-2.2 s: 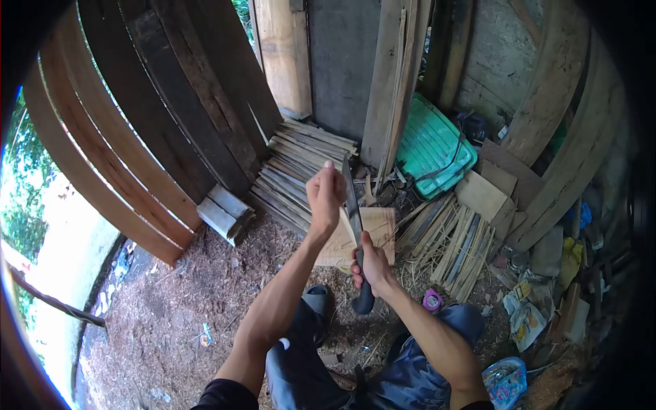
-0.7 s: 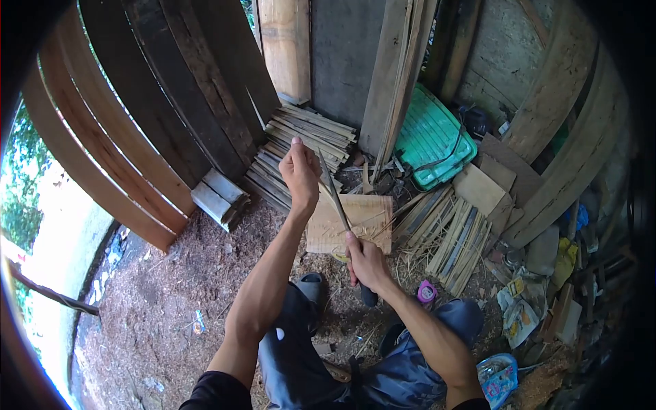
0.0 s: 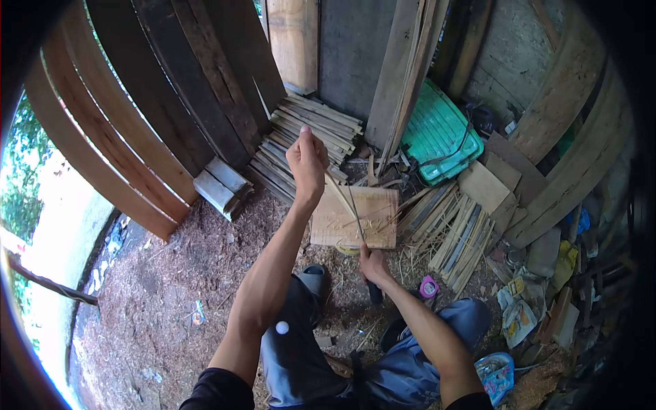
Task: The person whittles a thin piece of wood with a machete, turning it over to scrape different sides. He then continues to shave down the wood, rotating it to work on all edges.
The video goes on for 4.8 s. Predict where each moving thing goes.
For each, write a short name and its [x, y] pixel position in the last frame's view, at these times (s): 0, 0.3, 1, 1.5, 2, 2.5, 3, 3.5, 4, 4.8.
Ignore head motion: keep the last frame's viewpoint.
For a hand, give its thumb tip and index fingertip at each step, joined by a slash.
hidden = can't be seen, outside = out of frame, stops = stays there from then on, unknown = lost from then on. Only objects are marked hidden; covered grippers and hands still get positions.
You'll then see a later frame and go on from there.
machete with black handle: [363, 240] [363, 239] [365, 236] [434, 162] [444, 173] [423, 170] [398, 196] [390, 202] [364, 212] [365, 213]
thin bamboo strip: [331, 182] [333, 179] [336, 179] [373, 162] [352, 154] [334, 147] [331, 152] [337, 171] [330, 170] [326, 176]
left hand: [303, 127]/[315, 154] [306, 125]/[319, 151] [315, 126]/[331, 145] [368, 172]/[366, 164] [355, 158]/[364, 140] [319, 139]/[323, 135] [337, 153]/[335, 151] [322, 131]/[333, 134] [294, 125]/[316, 136] [298, 129]/[314, 145]
right hand: [362, 246]/[364, 267] [361, 241]/[363, 264] [367, 241]/[368, 264] [428, 173]/[422, 189] [428, 183]/[425, 188] [407, 199]/[409, 200] [389, 217]/[394, 223] [382, 214]/[387, 231] [368, 221]/[359, 243] [367, 227]/[357, 251]

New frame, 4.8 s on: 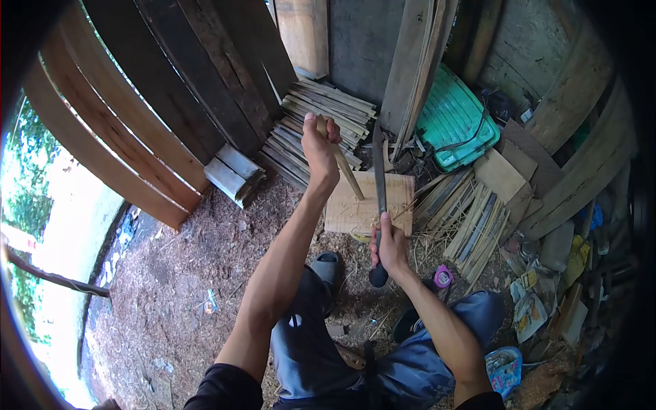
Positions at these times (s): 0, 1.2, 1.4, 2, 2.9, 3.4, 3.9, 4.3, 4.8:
machete with black handle: [381, 201] [363, 218] [373, 226] [373, 227] [387, 197] [373, 200] [383, 219] [383, 226] [355, 217]
thin bamboo strip: [341, 162] [340, 160] [342, 158] [346, 159] [356, 152] [357, 157] [359, 160] [354, 156] [335, 163]
left hand: [311, 113]/[328, 130] [300, 113]/[321, 127] [310, 113]/[327, 128] [318, 110]/[337, 127] [333, 109]/[346, 121] [332, 111]/[338, 130] [334, 114]/[341, 133] [321, 108]/[331, 125] [310, 121]/[315, 119]
right hand: [383, 215]/[373, 240] [366, 229]/[369, 245] [370, 229]/[372, 252] [372, 235]/[373, 254] [395, 205]/[384, 232] [379, 213]/[376, 240] [384, 220]/[382, 248] [384, 228]/[384, 253] [357, 221]/[360, 241]

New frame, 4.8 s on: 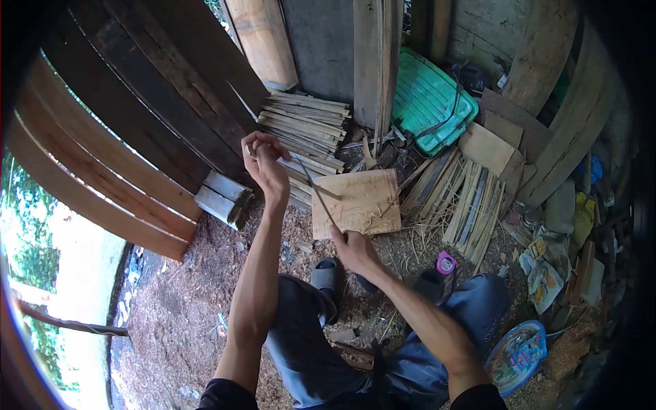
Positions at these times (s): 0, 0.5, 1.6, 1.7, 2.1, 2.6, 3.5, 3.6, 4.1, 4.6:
machete with black handle: [333, 222] [321, 214] [363, 230] [357, 230] [366, 226] [355, 217] [349, 213] [341, 215] [351, 209] [351, 210]
thin bamboo strip: [294, 175] [304, 184] [305, 181] [303, 178] [305, 179] [303, 174] [305, 177] [305, 178] [309, 179] [326, 185]
left hand: [263, 141]/[266, 137] [258, 157]/[260, 157] [269, 151]/[281, 141] [265, 146]/[274, 137] [262, 148]/[280, 143] [248, 142]/[266, 147] [255, 144]/[279, 155] [250, 145]/[273, 155] [272, 138]/[296, 149] [295, 137]/[325, 155]
right hand: [334, 227]/[343, 245] [324, 219]/[329, 240] [364, 232]/[365, 256] [356, 233]/[356, 261] [364, 225]/[367, 250] [357, 221]/[361, 247] [349, 219]/[357, 240] [341, 220]/[344, 247] [354, 207]/[363, 235] [354, 211]/[355, 241]

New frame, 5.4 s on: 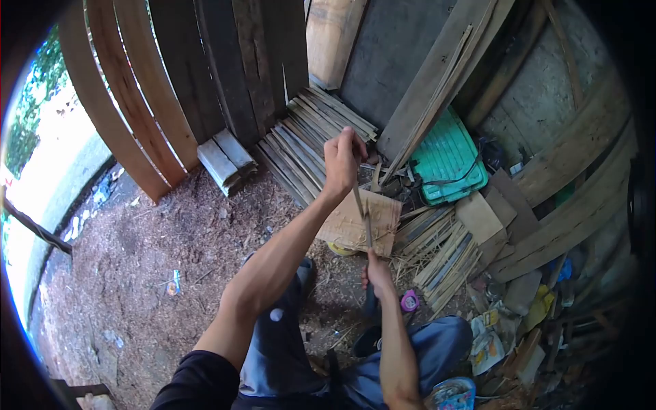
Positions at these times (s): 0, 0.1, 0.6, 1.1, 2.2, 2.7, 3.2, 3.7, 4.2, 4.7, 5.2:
machete with black handle: [370, 246] [364, 251] [359, 228] [359, 237] [356, 242] [374, 239] [356, 242] [355, 246] [353, 243] [441, 195] [471, 205]
thin bamboo strip: [356, 189] [352, 187] [353, 183] [357, 179] [352, 177] [364, 183] [356, 182] [351, 183] [347, 183] [372, 176] [379, 179]
left hand: [346, 128]/[364, 155] [347, 124]/[365, 153] [353, 120]/[368, 146] [349, 123]/[362, 152] [338, 120]/[353, 146] [362, 121]/[375, 148] [353, 119]/[366, 146] [348, 119]/[361, 145] [346, 120]/[361, 147] [380, 181]/[378, 172] [388, 184]/[400, 173]
right hand: [372, 249]/[366, 273] [367, 255]/[360, 279] [364, 235]/[353, 258] [360, 240]/[352, 264] [361, 246]/[352, 264] [374, 245]/[363, 264] [363, 247]/[353, 266] [357, 250]/[351, 273] [358, 246]/[351, 269] [422, 215]/[422, 228] [445, 210]/[449, 215]

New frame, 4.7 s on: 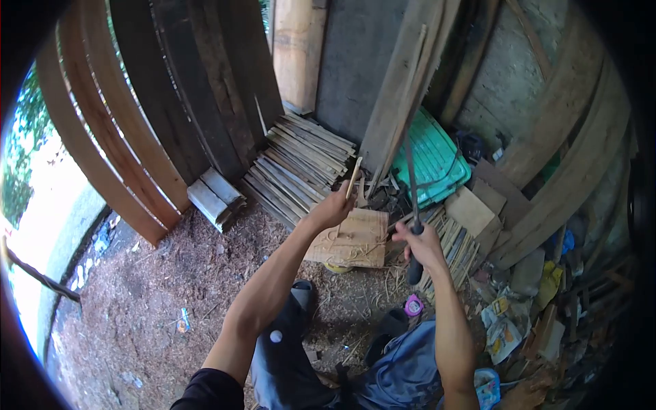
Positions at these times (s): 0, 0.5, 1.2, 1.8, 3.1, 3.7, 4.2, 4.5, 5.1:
machete with black handle: [414, 201] [446, 205] [432, 207] [420, 213] [346, 228] [371, 223] [381, 216] [372, 220] [363, 230]
thin bamboo strip: [347, 195] [353, 197] [338, 170] [345, 196] [341, 194] [347, 191] [350, 200] [348, 199] [355, 196]
left hand: [355, 198]/[353, 190] [362, 200]/[373, 188] [333, 157]/[339, 156] [341, 159]/[343, 154] [318, 149]/[324, 166] [335, 152]/[335, 153] [343, 157]/[344, 159] [336, 157]/[339, 160] [346, 161]/[350, 163]
right hand: [398, 224]/[403, 236] [421, 215]/[426, 218] [414, 232]/[419, 236] [405, 237]/[408, 242] [354, 237]/[350, 263] [378, 231]/[361, 256] [386, 231]/[365, 254] [381, 228]/[362, 256] [360, 230]/[357, 254]

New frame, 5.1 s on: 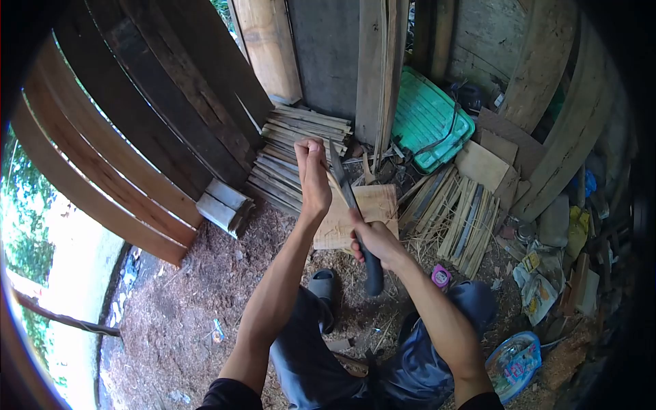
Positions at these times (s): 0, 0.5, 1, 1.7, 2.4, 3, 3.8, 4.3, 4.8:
machete with black handle: [355, 213] [367, 199] [368, 180] [359, 202] [353, 220] [347, 228] [358, 241] [361, 245] [383, 203]
thin bamboo strip: [334, 180] [325, 180] [338, 183] [324, 184] [316, 178] [304, 178] [308, 182] [316, 183] [324, 184]
left hand: [315, 146]/[320, 147] [302, 141]/[309, 144] [326, 144]/[333, 150] [306, 139]/[313, 142] [292, 139]/[299, 143] [274, 146]/[280, 146] [279, 148]/[285, 149] unknown
right hand: [350, 215]/[355, 239] [362, 214]/[367, 236] [351, 216]/[358, 222] [352, 244]/[359, 249] [355, 254]/[362, 260] [350, 255]/[355, 255] [360, 264]/[365, 269] [362, 274]/[367, 279] [375, 224]/[383, 230]

